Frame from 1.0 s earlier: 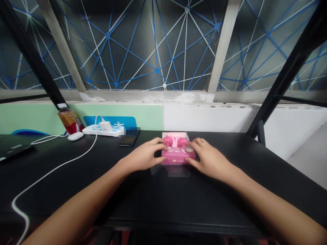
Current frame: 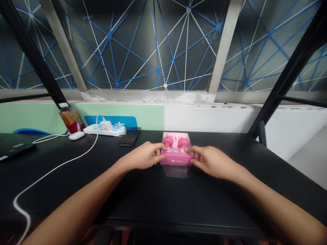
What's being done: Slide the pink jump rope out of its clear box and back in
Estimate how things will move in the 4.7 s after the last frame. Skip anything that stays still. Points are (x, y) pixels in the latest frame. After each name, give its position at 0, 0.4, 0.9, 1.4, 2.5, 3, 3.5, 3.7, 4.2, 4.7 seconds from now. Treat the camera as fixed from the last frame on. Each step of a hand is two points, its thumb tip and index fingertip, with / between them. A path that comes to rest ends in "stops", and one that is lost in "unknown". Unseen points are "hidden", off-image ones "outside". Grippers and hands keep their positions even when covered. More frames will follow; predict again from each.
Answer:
left hand: (165, 157)/(168, 153) (165, 156)/(167, 154) (165, 158)/(167, 153) (165, 156)/(167, 153) (168, 160)/(168, 155) (167, 159)/(170, 155) (169, 160)/(166, 162) (168, 160)/(165, 163) (167, 160)/(166, 161) (169, 162)/(170, 156)
right hand: (194, 161)/(187, 154) (193, 160)/(189, 154) (188, 163)/(188, 166) (187, 173)/(186, 164) (189, 160)/(186, 158) (188, 160)/(185, 161) (188, 160)/(186, 162) (188, 161)/(186, 163) (188, 161)/(186, 162) (188, 160)/(185, 158)

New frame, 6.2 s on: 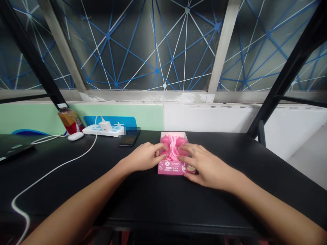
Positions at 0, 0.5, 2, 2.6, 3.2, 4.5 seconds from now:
pink jump rope: (173, 149) (174, 155) (180, 176) (178, 176) (178, 176) (178, 167)
pink and white cardboard insert: (175, 166) (170, 183) (182, 204) (182, 204) (182, 204) (179, 194)
clear plastic box: (174, 147) (175, 142) (176, 138) stops
left hand: (166, 156)/(167, 153) (164, 145)/(165, 145) (168, 166)/(165, 160) (164, 166)/(163, 160) (165, 167)/(165, 160) (170, 160)/(169, 151)
right hand: (188, 174)/(178, 161) (187, 206)/(181, 213) (191, 164)/(189, 161) (189, 166)/(188, 162) (189, 166)/(186, 161) (177, 189)/(168, 171)

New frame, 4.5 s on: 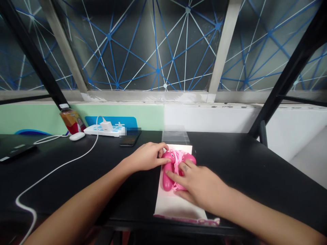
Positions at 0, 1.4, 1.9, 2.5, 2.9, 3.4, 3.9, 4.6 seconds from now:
pink jump rope: (178, 169) (177, 162) (178, 158) (178, 148) (176, 148) (176, 144) stops
pink and white cardboard insert: (178, 196) (180, 187) (175, 186) (175, 172) (176, 166) (177, 158) stops
clear plastic box: (176, 137) (175, 139) (178, 141) (179, 144) (176, 147) (176, 150) (176, 150) (173, 150)
left hand: (170, 162)/(168, 153) (162, 150)/(169, 145) (164, 154)/(173, 149) (165, 154)/(173, 152) (164, 155)/(171, 152) (166, 170)/(173, 152) (162, 160)/(170, 149) (161, 157)/(164, 152)
right hand: (176, 191)/(167, 173) (180, 178)/(171, 168) (176, 187)/(173, 173) (175, 198)/(172, 180) (189, 174)/(178, 166) (188, 158)/(184, 146) (192, 163)/(186, 150) (190, 164)/(183, 149)

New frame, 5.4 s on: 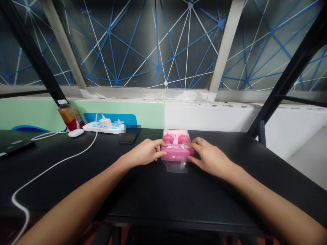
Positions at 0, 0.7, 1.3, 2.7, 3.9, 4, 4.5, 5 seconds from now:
clear plastic box: (177, 146) (176, 145) (176, 145) (184, 142) (181, 138) (181, 140) (182, 143) (181, 147)
left hand: (167, 153)/(167, 149) (166, 152)/(166, 148) (166, 153)/(166, 148) (173, 150)/(176, 147) (170, 146)/(174, 144) (169, 148)/(173, 146) (171, 150)/(174, 144) (167, 154)/(173, 148)
right hand: (192, 156)/(188, 148) (187, 166)/(187, 160) (187, 161)/(191, 161) (196, 150)/(193, 153) (194, 147)/(189, 147) (194, 150)/(188, 147) (196, 154)/(189, 149) (198, 157)/(188, 147)

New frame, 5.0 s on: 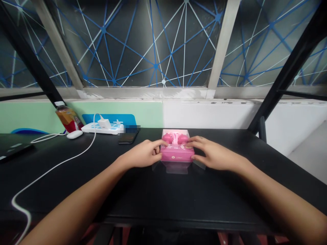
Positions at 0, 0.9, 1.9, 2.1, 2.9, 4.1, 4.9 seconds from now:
pink jump rope: (175, 140) (175, 145) (179, 173) (181, 173) (180, 171) (180, 171) (178, 161)
pink and white cardboard insert: (177, 154) (176, 163) (181, 198) (183, 200) (183, 200) (183, 200) (181, 188)
clear plastic box: (176, 146) (175, 141) (176, 135) stops
left hand: (162, 155)/(169, 147) (167, 152)/(168, 146) (164, 139)/(165, 131) (169, 156)/(168, 150) (166, 162)/(168, 156) (167, 164)/(169, 156) (169, 153)/(168, 145)
right hand: (194, 157)/(184, 146) (192, 169)/(179, 149) (189, 162)/(187, 167) (189, 165)/(187, 154) (191, 162)/(187, 157) (190, 163)/(189, 156) (184, 180)/(173, 169)

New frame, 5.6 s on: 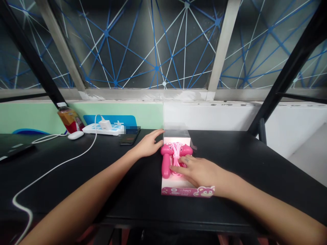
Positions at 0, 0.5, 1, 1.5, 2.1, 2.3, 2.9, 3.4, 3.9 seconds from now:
pink jump rope: (176, 158) (175, 161) (174, 164) (175, 157) (177, 154) (178, 154) (178, 145) (176, 146) (176, 143)
pink and white cardboard insert: (179, 182) (179, 185) (178, 189) (179, 183) (173, 182) (175, 186) (175, 169) (178, 162) (178, 155)
clear plastic box: (176, 134) (175, 134) (174, 135) (173, 136) (176, 139) (177, 139) (178, 142) (177, 145) (177, 147)
left hand: (163, 141)/(166, 131) (164, 144)/(167, 137) (162, 143)/(167, 137) (160, 146)/(167, 143) (162, 149)/(170, 142) (162, 148)/(171, 142) (164, 152)/(173, 148) (167, 152)/(171, 149) (167, 159)/(173, 147)
right hand: (184, 177)/(171, 170) (184, 184)/(166, 174) (185, 180)/(167, 177) (186, 176)/(169, 169) (175, 195)/(170, 178) (182, 239)/(169, 201) (177, 189)/(172, 171) (189, 163)/(182, 151) (189, 161)/(184, 144)

